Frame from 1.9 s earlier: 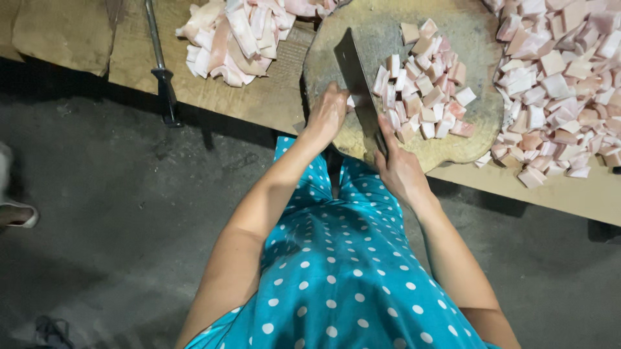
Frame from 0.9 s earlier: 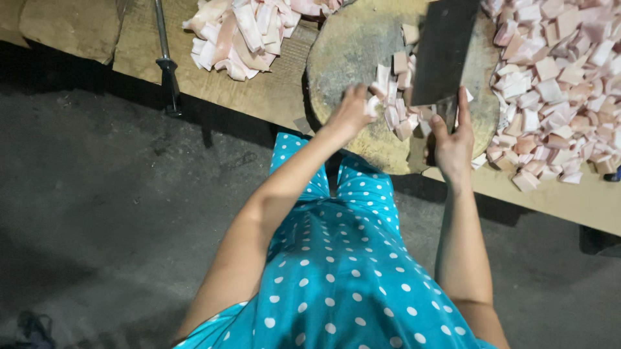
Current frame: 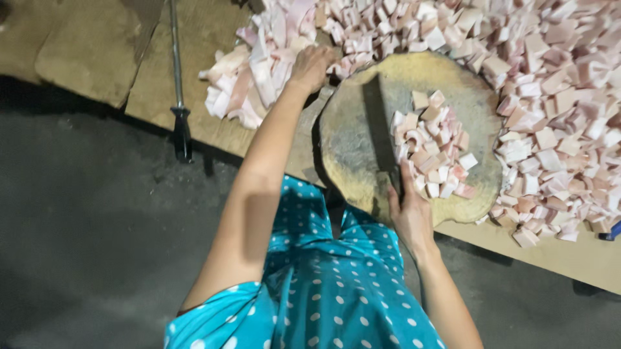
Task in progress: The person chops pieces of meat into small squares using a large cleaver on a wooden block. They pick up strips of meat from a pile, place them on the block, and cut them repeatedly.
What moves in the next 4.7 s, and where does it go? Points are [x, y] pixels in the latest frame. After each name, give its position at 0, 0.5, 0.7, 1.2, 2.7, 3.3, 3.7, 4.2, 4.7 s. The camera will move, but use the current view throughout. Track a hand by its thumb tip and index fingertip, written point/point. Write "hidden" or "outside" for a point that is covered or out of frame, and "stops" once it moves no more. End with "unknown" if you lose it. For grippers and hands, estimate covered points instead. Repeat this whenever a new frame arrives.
large metal cleaver: [386, 131] [394, 128] [391, 131] [397, 130] [403, 135] [404, 134] [402, 137] [407, 136] [416, 138]
white pork fat strip: hidden hidden hidden hidden [322, 66] [355, 135] stops
tan-skinned pork strip: hidden hidden [319, 48] [312, 67] [336, 135] stops
left hand: [323, 77]/[333, 61] [324, 81]/[332, 60] [326, 77]/[330, 59] [323, 56]/[326, 42] [344, 71]/[349, 65] [332, 112]/[355, 100] [363, 61]/[361, 67] [393, 3]/outside [378, 113]/[378, 92]
right hand: [390, 189]/[407, 159] [394, 184]/[414, 154] [391, 188]/[413, 157] [395, 185]/[419, 154] [397, 193]/[424, 165] [401, 192]/[429, 165] [398, 197]/[424, 170] [401, 195]/[427, 167] [417, 196]/[444, 170]

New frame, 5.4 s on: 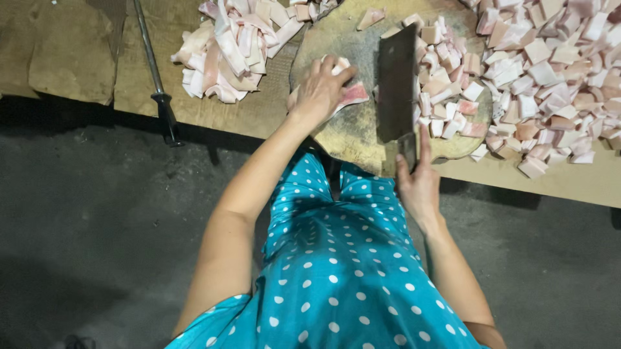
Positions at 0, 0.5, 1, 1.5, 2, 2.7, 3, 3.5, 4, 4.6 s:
large metal cleaver: [398, 92] [437, 85] [393, 89] [378, 107] [376, 105] [380, 71] [385, 79] [372, 103] [365, 55] [383, 80]
red-streaked pork strip: [347, 98] [347, 98] [361, 106] [360, 107] [359, 110] [341, 113] [354, 97] [355, 94] [357, 102] [359, 90]
white pork fat strip: [335, 66] [309, 73] [304, 81] stops
small heap of diced pork: [446, 80] [435, 88] stops
left hand: [340, 92]/[350, 74] [314, 96]/[313, 70] [351, 117]/[354, 107] [364, 106]/[365, 94] [364, 108]/[365, 101] [334, 112]/[348, 102] [352, 96]/[351, 82] [354, 89]/[355, 86] [357, 101]/[359, 93] [352, 91]/[355, 81]
right hand: [400, 160]/[427, 128] [427, 152]/[455, 125] [400, 159]/[417, 129] [388, 173]/[398, 142] [385, 173]/[395, 136] [389, 122]/[404, 82] [392, 139]/[407, 105] [383, 167]/[395, 131] [376, 105]/[392, 70] [394, 150]/[406, 117]

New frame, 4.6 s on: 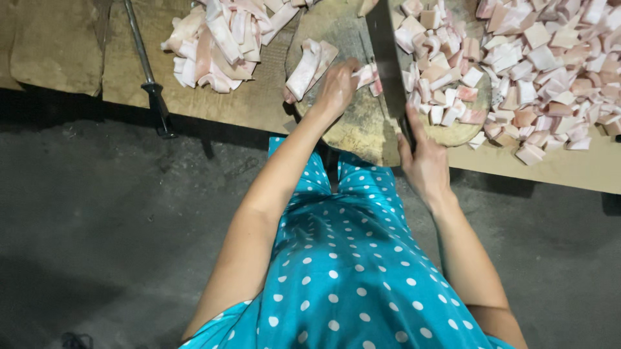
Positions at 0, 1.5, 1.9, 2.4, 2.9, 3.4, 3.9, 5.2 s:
large metal cleaver: [387, 64] [379, 59] [375, 93] [358, 32] [415, 43] [402, 69] [382, 74] [376, 49]
red-streaked pork strip: [362, 77] [366, 67] [358, 73] [358, 72] [363, 58] hidden hidden hidden
white pork fat strip: [303, 69] [303, 69] [303, 69] [303, 69] [310, 55] [321, 51] [364, 64] [341, 78]
small heap of diced pork: [439, 64] [439, 64] [439, 64] [439, 64] [449, 54] [438, 58] stops
left hand: [355, 78]/[357, 68] [351, 71]/[348, 66] [352, 66]/[354, 69] [356, 66]/[357, 67] [302, 37]/[307, 20] [320, 64]/[316, 48] [356, 67]/[357, 57] [341, 80]/[339, 64]
right hand: [400, 137]/[412, 102] [393, 130]/[404, 94] [390, 158]/[400, 118] [374, 93]/[382, 50] [413, 112]/[436, 75] [408, 130]/[424, 96] [396, 146]/[406, 112] [388, 110]/[401, 65]

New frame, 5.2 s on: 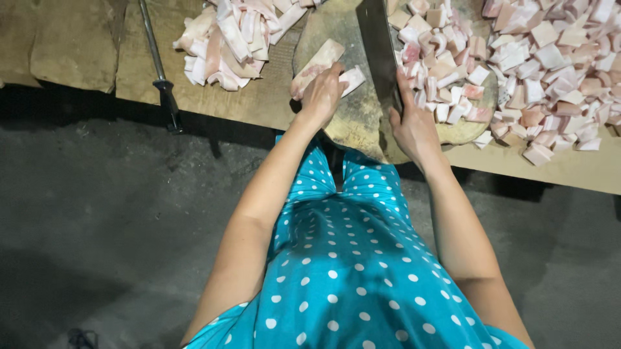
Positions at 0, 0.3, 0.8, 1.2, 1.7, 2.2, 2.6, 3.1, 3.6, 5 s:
large metal cleaver: [381, 53] [393, 76] [382, 91] [378, 59] [384, 41] [380, 62] [383, 97] [374, 60] [374, 45] [396, 73]
white pork fat strip: [346, 82] [360, 77] [363, 77] [364, 84] [358, 78] [364, 78] [363, 84] [365, 86] [362, 84] hidden
tan-skinned pork strip: [316, 68] [316, 68] [316, 68] [316, 68] [316, 68] [316, 68] [316, 68] [316, 68] [316, 68] [346, 103]
left hand: [346, 84]/[344, 68] [358, 76]/[357, 63] [357, 68]/[362, 64] [362, 80]/[365, 69] [353, 80]/[363, 62] [356, 74]/[360, 71] [357, 71]/[360, 67] [358, 74]/[360, 73] [354, 79]/[359, 72] [339, 118]/[335, 91]
right hand: [393, 114]/[406, 70] [406, 144]/[417, 102] [395, 161]/[404, 120] [392, 129]/[404, 83] [389, 84]/[407, 40] [395, 133]/[406, 94] [398, 164]/[407, 127] [386, 127]/[397, 82] [390, 92]/[404, 56] [402, 138]/[421, 99]

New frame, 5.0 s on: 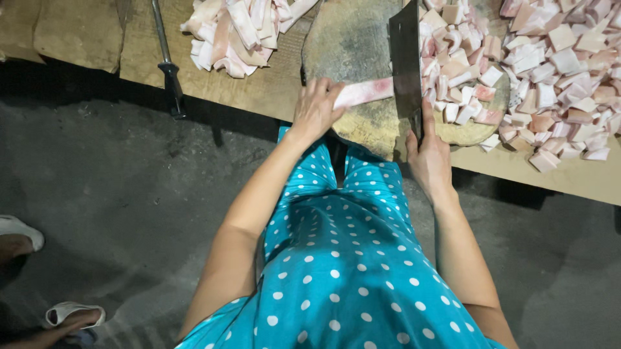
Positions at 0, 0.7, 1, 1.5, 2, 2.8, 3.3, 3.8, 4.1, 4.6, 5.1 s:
large metal cleaver: [408, 68] [385, 80] [382, 78] [380, 46] [379, 59] [362, 42] [385, 54] [377, 82] [378, 81] [362, 37] [386, 60]
tan-skinned pork strip: [359, 93] [355, 74] [353, 75] [350, 78] [352, 69] [349, 82] [349, 77] [355, 74] [357, 76] [359, 73] [350, 70]
left hand: [345, 110]/[343, 82] [368, 75]/[368, 59] [367, 68]/[369, 66] [365, 77]/[370, 62] [356, 80]/[355, 65] [360, 83]/[359, 75] [349, 96]/[346, 63] [360, 76]/[359, 62] [359, 75]/[360, 66] [360, 85]/[362, 65] [344, 88]/[342, 61]
right hand: [409, 134]/[430, 96] [398, 151]/[410, 113] [393, 152]/[402, 109] [393, 104]/[406, 58] [393, 131]/[404, 93] [380, 120]/[388, 74] [398, 115]/[412, 74] [394, 151]/[406, 113] [392, 152]/[405, 107] [381, 104]/[390, 57] [397, 121]/[413, 80]

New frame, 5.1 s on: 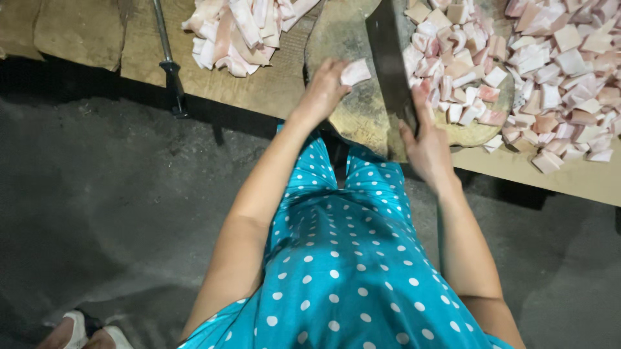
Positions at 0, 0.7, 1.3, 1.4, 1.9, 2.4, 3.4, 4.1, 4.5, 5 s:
large metal cleaver: [391, 63] [374, 83] [359, 40] [377, 46] [427, 66] [388, 85] [438, 56] [377, 55] [418, 53] [419, 61]
tan-skinned pork strip: [354, 73] [356, 81] [351, 75] [355, 80] [380, 76] [366, 78] [371, 63] hidden hidden hidden
pale pork fat strip: hidden hidden hidden hidden hidden hidden hidden [254, 7] [266, 9] [361, 76]
small heap of diced pork: [454, 64] [454, 64] [454, 64] [454, 64] [461, 65] [453, 66] [468, 58] [447, 49] [457, 51] [466, 62]
left hand: [347, 90]/[346, 63] [355, 86]/[351, 79] [352, 86]/[351, 64] [349, 84]/[349, 63] [371, 75]/[370, 71] [362, 77]/[358, 64] [377, 73]/[371, 43] [255, 17]/[227, 9] [271, 13]/outside [343, 70]/[343, 50]
right hand: [402, 125]/[418, 83] [388, 150]/[398, 107] [379, 98]/[390, 53] [391, 100]/[409, 68] [426, 130]/[451, 95] [400, 154]/[417, 116] [433, 127]/[461, 91] [390, 122]/[405, 83] [418, 115]/[442, 80] [419, 131]/[442, 83]

